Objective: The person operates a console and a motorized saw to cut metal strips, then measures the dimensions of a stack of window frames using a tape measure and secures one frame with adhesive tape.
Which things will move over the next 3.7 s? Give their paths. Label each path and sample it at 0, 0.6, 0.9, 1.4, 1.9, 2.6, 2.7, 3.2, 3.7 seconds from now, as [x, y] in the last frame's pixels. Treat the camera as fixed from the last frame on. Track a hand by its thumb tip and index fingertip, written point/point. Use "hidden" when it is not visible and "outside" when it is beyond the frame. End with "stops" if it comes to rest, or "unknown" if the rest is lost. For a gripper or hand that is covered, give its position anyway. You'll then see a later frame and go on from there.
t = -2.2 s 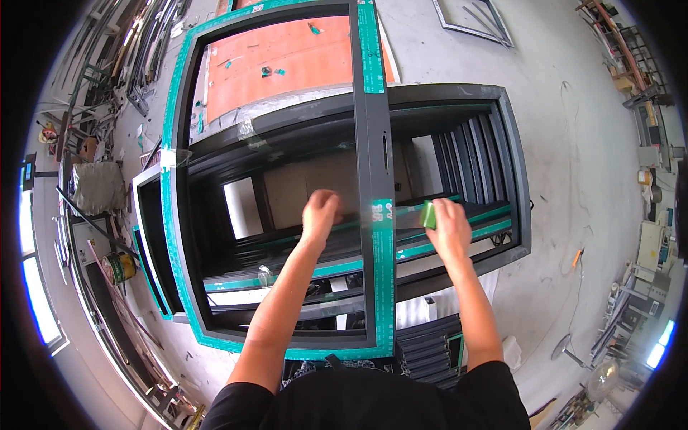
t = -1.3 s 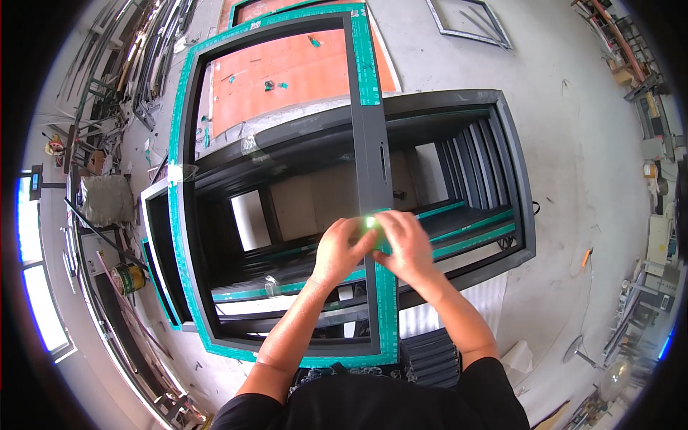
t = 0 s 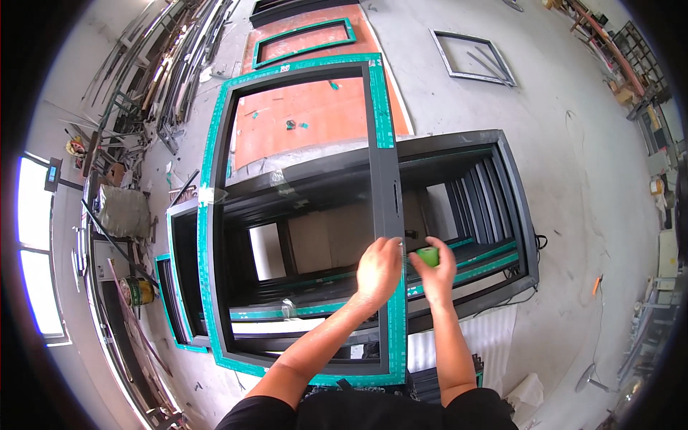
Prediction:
green tape roll: [428, 257] [445, 267] [537, 284] [450, 303] [420, 296] [468, 297] [494, 296] hidden hidden
dark window frame with teal protective film: [301, 213] [301, 213] [301, 213] [301, 213] [300, 214] [301, 241] [312, 245] [432, 326] outside
left hand: [399, 251]/[399, 242] [429, 253]/[427, 236] [410, 267]/[408, 259] [403, 288]/[406, 281] [208, 285]/[200, 288] [218, 290]/[214, 291] [228, 295]/[225, 295] [381, 363]/[382, 366] [127, 240]/[248, 190]
right hand: [414, 253]/[431, 240] [435, 259]/[446, 257] [539, 281]/[547, 268] [443, 290]/[443, 289] [405, 303]/[403, 292] [452, 295]/[459, 298] [474, 296]/[483, 297] unknown

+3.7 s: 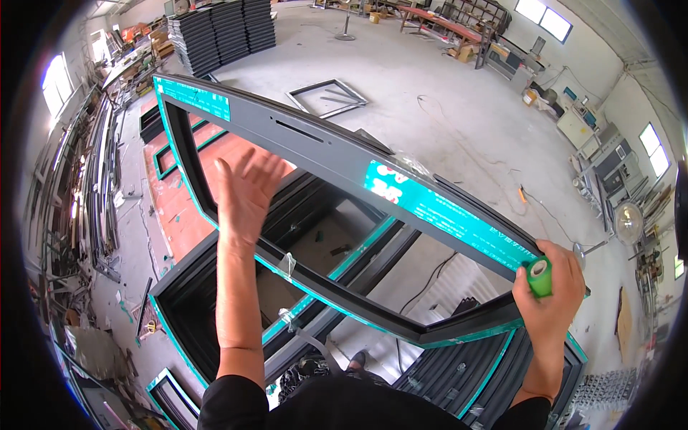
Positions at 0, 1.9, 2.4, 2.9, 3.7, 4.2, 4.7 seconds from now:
green tape roll: [540, 276] [516, 396] hidden hidden hidden hidden hidden
dark window frame with teal protective film: [349, 220] [439, 320] [616, 354] hidden hidden hidden hidden
left hand: [212, 161]/[258, 148] [203, 101]/[226, 75] unknown
right hand: [526, 273]/[543, 245] [499, 387]/[526, 382] unknown

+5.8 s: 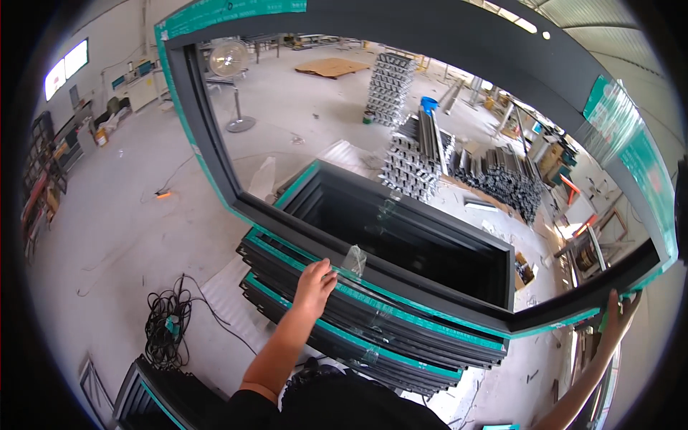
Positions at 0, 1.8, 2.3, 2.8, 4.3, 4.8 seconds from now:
green tape roll: [609, 315] hidden [609, 268] [440, 243] hidden outside
dark window frame with teal protective film: [411, 164] [449, 117] [472, 81] [440, 96] [472, 313] [392, 308]
left hand: [322, 261]/[324, 262] [239, 138]/[232, 138] unknown

